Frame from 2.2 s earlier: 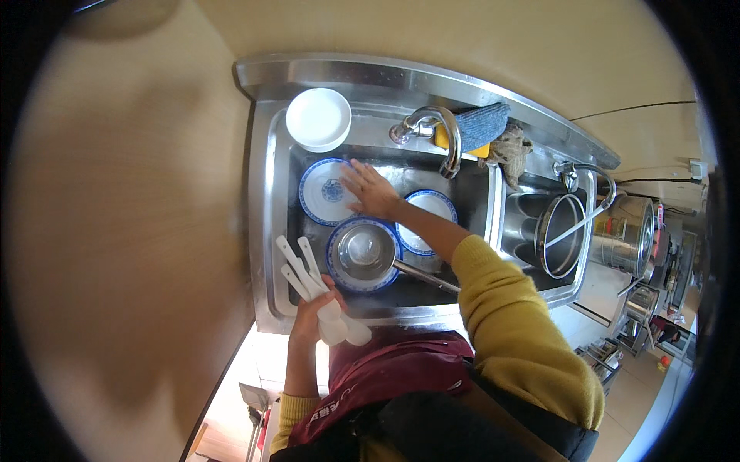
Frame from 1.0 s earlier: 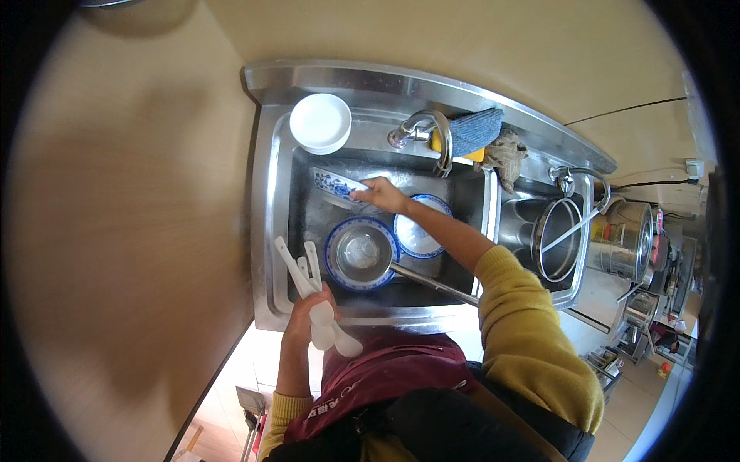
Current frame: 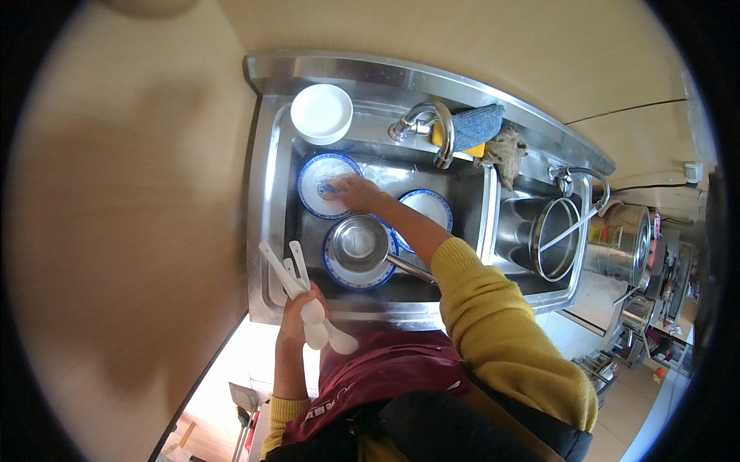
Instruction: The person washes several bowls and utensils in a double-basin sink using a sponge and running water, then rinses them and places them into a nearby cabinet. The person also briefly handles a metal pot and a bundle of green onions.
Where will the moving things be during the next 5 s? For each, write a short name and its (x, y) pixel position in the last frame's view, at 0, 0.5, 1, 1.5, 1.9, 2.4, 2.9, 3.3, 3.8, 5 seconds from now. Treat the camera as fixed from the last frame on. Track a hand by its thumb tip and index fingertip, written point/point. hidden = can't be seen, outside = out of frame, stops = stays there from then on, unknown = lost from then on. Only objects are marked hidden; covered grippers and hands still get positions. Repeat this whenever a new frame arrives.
bunch of white soup spoons: (306, 300) (312, 297) (306, 305) (261, 333) (254, 347) (252, 345) (253, 347) stops
blue-and-white patterned bowl: (330, 185) (335, 187) (334, 184) (305, 253) (268, 304) stops
blue-and-white patterned bowl: (423, 217) (423, 217) (423, 217) (423, 217) (423, 217) (415, 217) (410, 225) (319, 189) (332, 185) (335, 188)
left hand: (312, 291)/(316, 293) (320, 293)/(322, 288) (319, 299)/(319, 295) (279, 338)/(274, 331) (267, 343)/(263, 328) (262, 336)/(258, 333) (262, 337)/(258, 334) (264, 340)/(258, 337) (268, 344)/(261, 342) (268, 345)/(260, 341)
right hand: (329, 199)/(318, 182) (336, 208)/(324, 198) (354, 204)/(353, 197) (335, 270)/(331, 260) (304, 327)/(300, 325) (421, 245)/(409, 226) (409, 233)/(408, 223) (328, 207)/(323, 199) (352, 199)/(336, 191) (357, 197)/(346, 192)

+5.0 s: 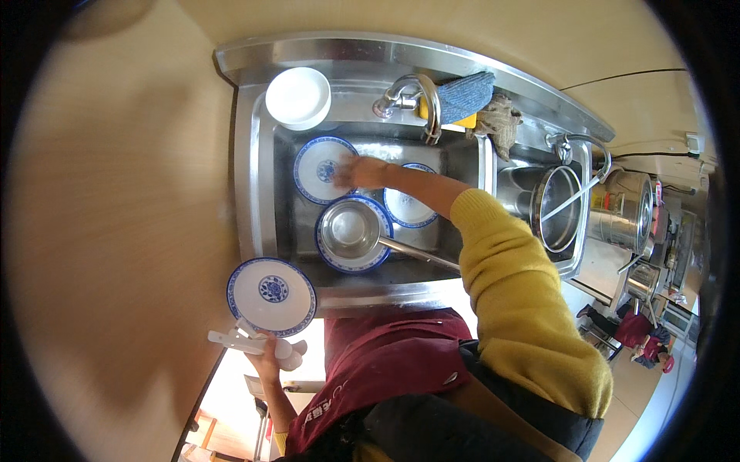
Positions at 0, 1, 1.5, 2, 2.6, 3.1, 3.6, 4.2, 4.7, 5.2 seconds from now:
bunch of white soup spoons: (260, 345) (258, 345) (257, 345) (258, 345) (254, 339) (238, 348) (238, 335) (240, 342) stops
blue-and-white patterned bowl: (326, 170) (328, 168) (321, 169) (320, 168) (314, 244) (277, 295) (272, 301) stops
blue-and-white patterned bowl: (412, 196) (412, 196) (412, 196) (412, 196) (412, 196) (412, 196) (407, 190) (400, 190) (401, 166) (378, 170)
left hand: (273, 336)/(265, 333) (269, 336)/(262, 333) (270, 336)/(262, 334) (269, 335)/(262, 332) (264, 334)/(263, 331) (251, 345)/(246, 339) (248, 330)/(236, 315) (251, 338)/(244, 330) stops
right hand: (350, 177)/(338, 173) (329, 176)/(316, 166) (348, 184)/(344, 182) (347, 179)/(339, 177) (342, 278)/(332, 262) (316, 312)/(313, 309) (409, 200)/(408, 190) (402, 220)/(398, 211) (406, 164)/(403, 163) (426, 174)/(431, 170)

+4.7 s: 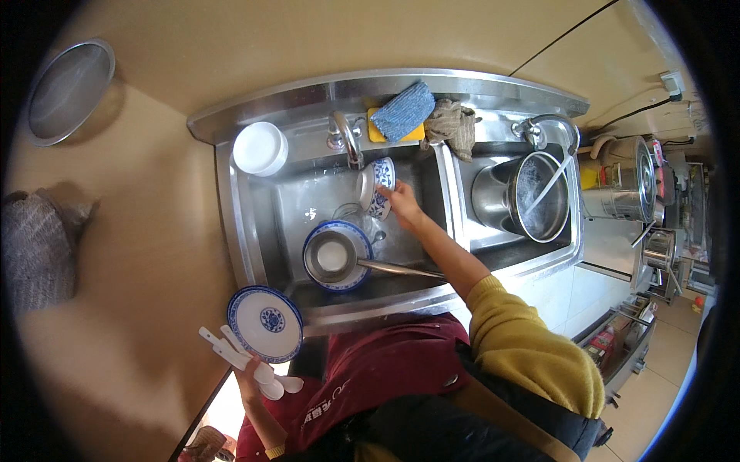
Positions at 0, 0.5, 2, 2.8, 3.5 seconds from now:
blue-and-white patterned bowl: (377, 188) (359, 196) (368, 209) (374, 195) (376, 192)
left hand: (254, 357)/(251, 353) (252, 359)/(248, 355) (253, 360)/(248, 354) (256, 360)/(250, 354) (247, 358)/(229, 345)
right hand: (377, 186)/(375, 185) (405, 190)/(411, 186) (392, 216)/(390, 211) (385, 210)/(382, 212) (393, 209)/(397, 201)

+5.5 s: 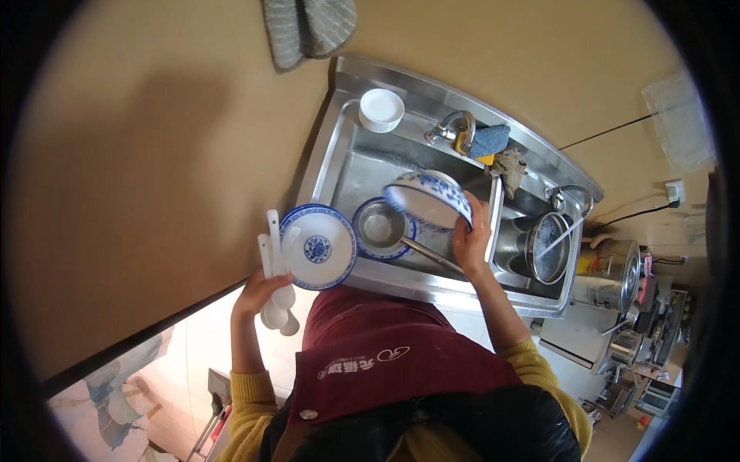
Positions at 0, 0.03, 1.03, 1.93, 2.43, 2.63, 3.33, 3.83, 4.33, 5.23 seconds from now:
bunch of white soup spoons: (276, 277) (277, 277) (287, 251) (271, 272) (281, 279) (278, 279) (280, 274) (282, 279) (276, 304) (289, 312)
blue-and-white patterned bowl: (429, 199) (418, 203) (316, 246) (309, 244) stops
left hand: (291, 278)/(291, 270) (291, 278)/(291, 270) (299, 244)/(299, 237) (283, 257)/(275, 249) (289, 262)/(280, 257) (285, 263)/(278, 259) (288, 261)/(279, 256) (290, 263)/(280, 259) (278, 284)/(274, 283) (293, 295)/(286, 292)
right hand: (462, 217)/(463, 194) (455, 216)/(458, 193) (340, 230)/(354, 202) (477, 257)/(474, 250) (525, 272)/(527, 270) (525, 269)/(526, 270) (512, 264)/(513, 265) (571, 215)/(573, 212) (549, 214)/(553, 197) (556, 202)/(552, 196)

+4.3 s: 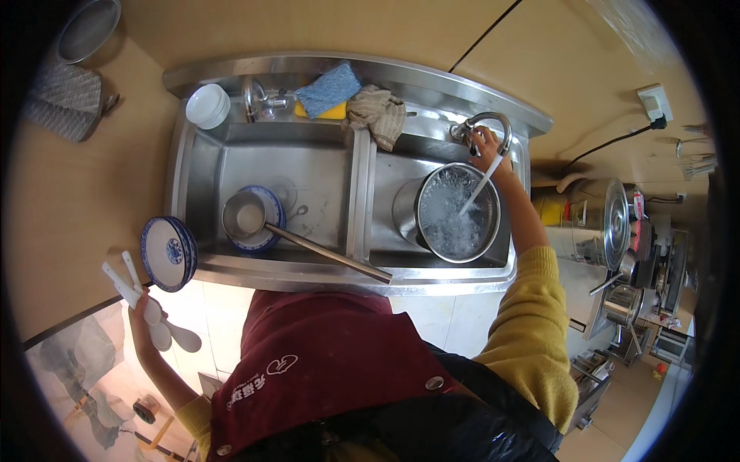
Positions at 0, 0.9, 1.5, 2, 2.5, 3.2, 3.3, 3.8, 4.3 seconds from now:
bunch of white soup spoons: (148, 307) (155, 312) (164, 314) (183, 299) (179, 307) (169, 316) (168, 315) (144, 274) (161, 263)
blue-and-white patterned bowl: hidden hidden hidden hidden (195, 237) (136, 237) (130, 245) hidden hidden
blue-and-white patterned bowl: hidden hidden hidden hidden (200, 231) (144, 233) (137, 240) hidden hidden
blue-and-white patterned bowl: (168, 253) (168, 253) (168, 253) (170, 246) (193, 223) (165, 220) (162, 226) (157, 265) (187, 339)
left hand: (143, 291)/(148, 290) (150, 299)/(155, 296) (160, 302)/(165, 301) (185, 293)/(183, 280) (182, 303)/(180, 287) (168, 309)/(166, 296) (166, 307)/(164, 293) (163, 280)/(167, 263) (179, 285)/(189, 267)
right hand: (474, 159)/(473, 135) (486, 142)/(481, 136) (549, 169)/(539, 178) (189, 230)/(213, 216) (218, 237)/(216, 225) (190, 241)/(182, 231) (188, 247)/(181, 238) (195, 278)/(190, 262) (232, 341)/(235, 300)

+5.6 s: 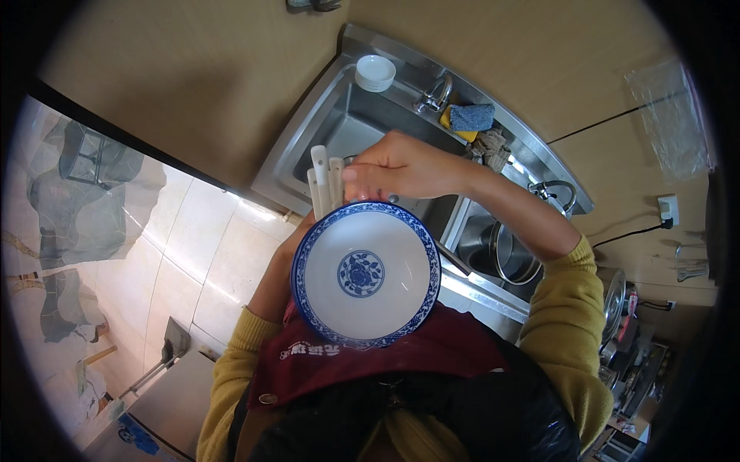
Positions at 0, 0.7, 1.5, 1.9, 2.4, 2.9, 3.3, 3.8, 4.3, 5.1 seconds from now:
bunch of white soup spoons: (326, 181) (281, 214) (109, 287) (97, 321) (59, 240) (45, 210) (47, 184) (54, 174) (64, 209) (70, 234)
blue-and-white patterned bowl: hidden (335, 251) (157, 235) hidden hidden hidden hidden hidden hidden hidden
blue-and-white patterned bowl: hidden (360, 243) (160, 231) hidden hidden hidden hidden hidden hidden hidden
blue-and-white patterned bowl: (365, 274) (367, 242) (138, 233) (90, 196) (82, 119) (103, 82) (90, 85) stops
left hand: (348, 201)/(364, 191) (297, 218)/(298, 214) (97, 277)/(99, 274) (90, 321)/(90, 320) (55, 239)/(56, 238) (41, 212)/(42, 211) (44, 182)/(45, 183) (50, 169)/(53, 168) (60, 207)/(63, 205) (67, 232)/(69, 230)
right hand: (349, 178)/(368, 202) (377, 255)/(366, 240) (169, 248)/(173, 236) (112, 201)/(118, 198) (92, 125)/(99, 123) (110, 89)/(118, 85) (72, 129)/(78, 133) (58, 156)/(60, 156) (134, 83)/(146, 75) (159, 65)/(167, 65)

